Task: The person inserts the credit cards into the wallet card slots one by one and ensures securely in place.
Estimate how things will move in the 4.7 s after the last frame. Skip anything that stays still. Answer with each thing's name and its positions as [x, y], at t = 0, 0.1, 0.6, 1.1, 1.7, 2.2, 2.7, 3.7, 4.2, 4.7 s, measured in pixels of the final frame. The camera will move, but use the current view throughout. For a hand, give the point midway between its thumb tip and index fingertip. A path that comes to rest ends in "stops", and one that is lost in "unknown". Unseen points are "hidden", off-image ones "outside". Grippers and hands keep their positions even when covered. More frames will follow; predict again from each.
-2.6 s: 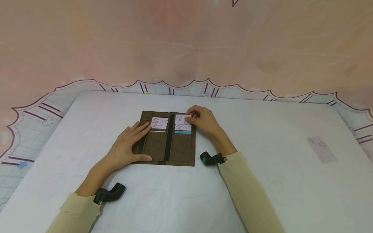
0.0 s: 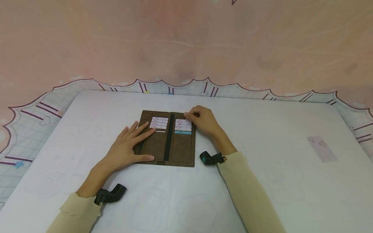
right hand: [183, 117] [183, 117] [183, 118] [183, 120] [184, 123] [185, 124] [185, 125] [184, 114] [214, 103] [267, 114]

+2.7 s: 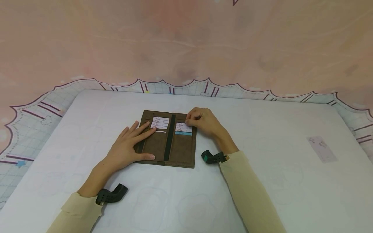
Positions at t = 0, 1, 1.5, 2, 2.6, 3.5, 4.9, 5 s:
right hand: [185, 125] [185, 114] [214, 104] [267, 114] [311, 125] [312, 136] [320, 135] [320, 132]

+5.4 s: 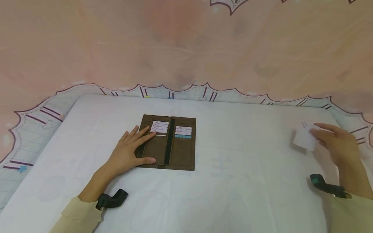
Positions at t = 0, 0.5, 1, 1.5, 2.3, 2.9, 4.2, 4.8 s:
pale pink patterned card: [306, 137] [279, 123] [253, 117] [240, 113] [217, 108] [204, 108] [191, 114] [188, 116]
right hand: [308, 125] [282, 114] [258, 107] [244, 104] [221, 99] [209, 101] [195, 108] [192, 110]

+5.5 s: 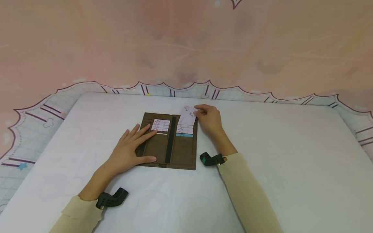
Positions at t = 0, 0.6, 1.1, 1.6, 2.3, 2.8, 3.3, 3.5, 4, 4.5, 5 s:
right hand: [191, 109] [190, 109] [188, 110] [187, 112] [186, 115] [186, 115] [186, 115] [186, 115] [186, 116] stops

